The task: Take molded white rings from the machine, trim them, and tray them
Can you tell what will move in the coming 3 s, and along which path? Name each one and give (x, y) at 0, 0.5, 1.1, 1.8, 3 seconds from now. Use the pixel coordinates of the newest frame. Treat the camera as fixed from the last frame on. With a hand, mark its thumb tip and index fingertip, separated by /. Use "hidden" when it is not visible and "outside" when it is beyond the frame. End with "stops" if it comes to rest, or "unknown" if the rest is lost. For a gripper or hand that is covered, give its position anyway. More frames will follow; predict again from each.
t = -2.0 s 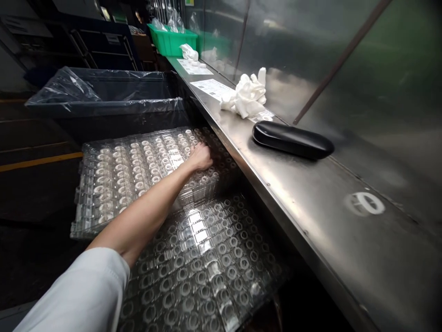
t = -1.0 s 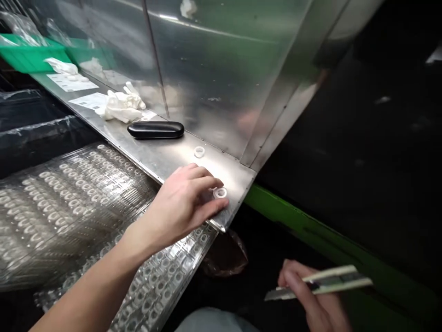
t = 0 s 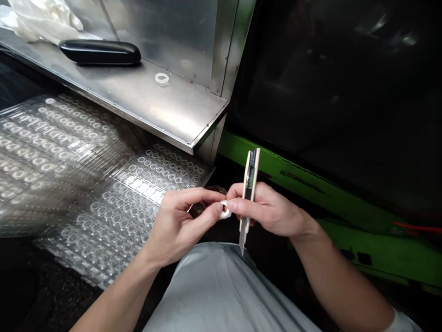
white plastic ring: (225, 209) (224, 208) (219, 214) (218, 213) (223, 221)
cream and black utility knife: (249, 194) (237, 196) (280, 209) (278, 208) (320, 171)
left hand: (225, 206)/(232, 202) (222, 221)/(225, 196) (208, 224)/(199, 204) (218, 219)/(212, 203) (221, 222)/(217, 211)
right hand: (225, 206)/(231, 214) (219, 196)/(227, 209) (222, 212)/(216, 209) (259, 195)/(254, 199) (259, 166)/(272, 192)

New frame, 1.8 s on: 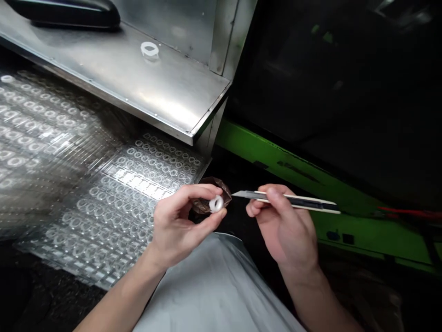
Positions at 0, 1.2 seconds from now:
white plastic ring: (216, 204) (221, 212)
cream and black utility knife: (290, 201) (342, 161)
right hand: (269, 187)/(262, 192) (272, 156)/(283, 184)

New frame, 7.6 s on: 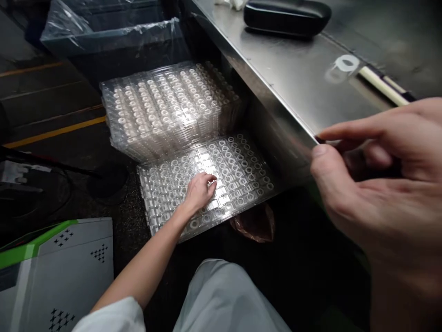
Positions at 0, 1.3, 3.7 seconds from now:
left hand: (215, 184)/(216, 182) (235, 189)/(229, 189) (243, 185)/(240, 186)
right hand: (322, 145)/(320, 135) (333, 139)/(324, 143) (331, 145)/(318, 144)

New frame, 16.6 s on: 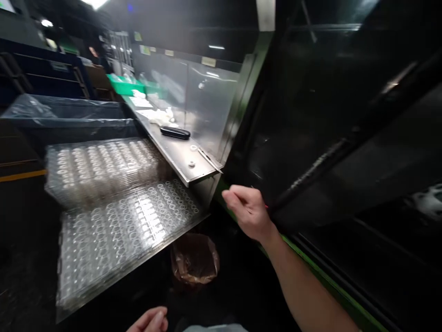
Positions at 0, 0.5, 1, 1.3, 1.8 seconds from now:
white plastic ring: hidden hidden (241, 290) (242, 292) (266, 273)
right hand: (224, 185)/(236, 202) (283, 229)/(289, 247) (254, 306)/(245, 294) (254, 303)/(246, 301) (270, 285)/(269, 266)

